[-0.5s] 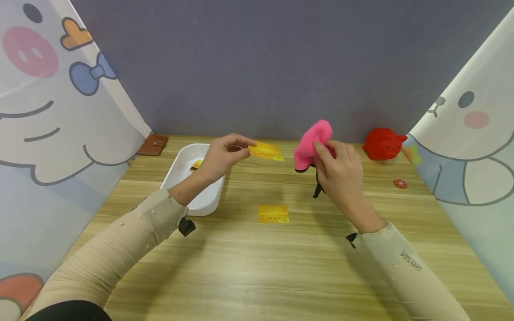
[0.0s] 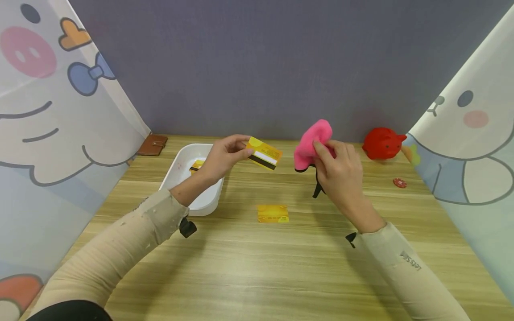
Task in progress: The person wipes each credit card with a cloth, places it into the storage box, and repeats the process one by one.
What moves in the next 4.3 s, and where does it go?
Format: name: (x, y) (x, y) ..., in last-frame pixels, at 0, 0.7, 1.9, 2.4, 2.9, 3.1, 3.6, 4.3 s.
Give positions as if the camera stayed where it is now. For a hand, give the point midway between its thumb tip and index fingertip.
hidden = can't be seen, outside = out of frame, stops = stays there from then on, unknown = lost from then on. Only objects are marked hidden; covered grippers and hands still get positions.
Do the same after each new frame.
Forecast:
yellow credit card: (263, 153) (269, 148) (266, 148) (249, 147) (232, 145) (208, 146) (196, 155) (208, 168)
pink cloth: (312, 144) (295, 139) (289, 141) (279, 148) (306, 148) stops
left hand: (252, 145) (258, 145) (256, 145) (265, 152) (218, 134) (198, 133) (189, 145) (194, 147)
right hand: (318, 146) (301, 143) (297, 144) (281, 151) (313, 149) (314, 152) stops

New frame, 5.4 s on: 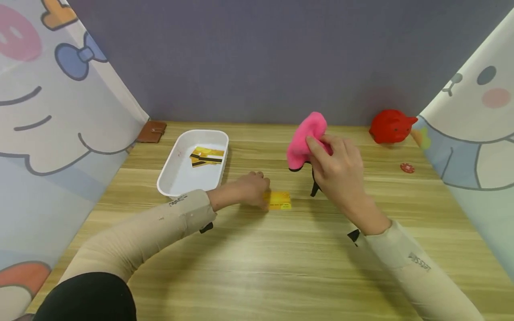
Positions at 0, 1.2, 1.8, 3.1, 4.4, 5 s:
yellow credit card: (277, 201) (280, 196) (281, 142) (277, 134) (276, 135) (269, 146)
pink cloth: (305, 140) (304, 142) (308, 133) (313, 123) (324, 127) (324, 127)
left hand: (267, 200) (269, 202) (275, 141) (265, 126) (264, 136) (264, 131)
right hand: (312, 144) (310, 146) (315, 137) (319, 126) (330, 128) (329, 129)

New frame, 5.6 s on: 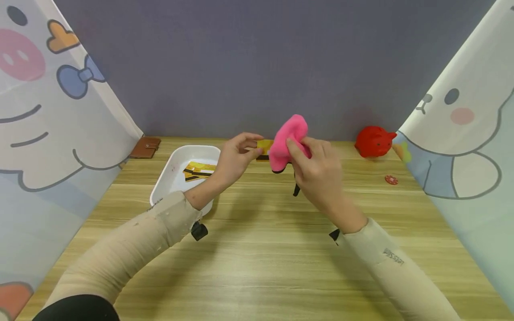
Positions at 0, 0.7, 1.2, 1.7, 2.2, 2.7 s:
yellow credit card: (266, 149) (263, 145) (263, 146) (262, 148) (223, 136) (188, 158)
pink cloth: (287, 142) (298, 137) (274, 138) (281, 138) (305, 146) (314, 156)
left hand: (263, 144) (252, 140) (261, 140) (259, 142) (209, 125) (179, 147)
right hand: (292, 145) (304, 137) (279, 140) (283, 141) (311, 146) (320, 157)

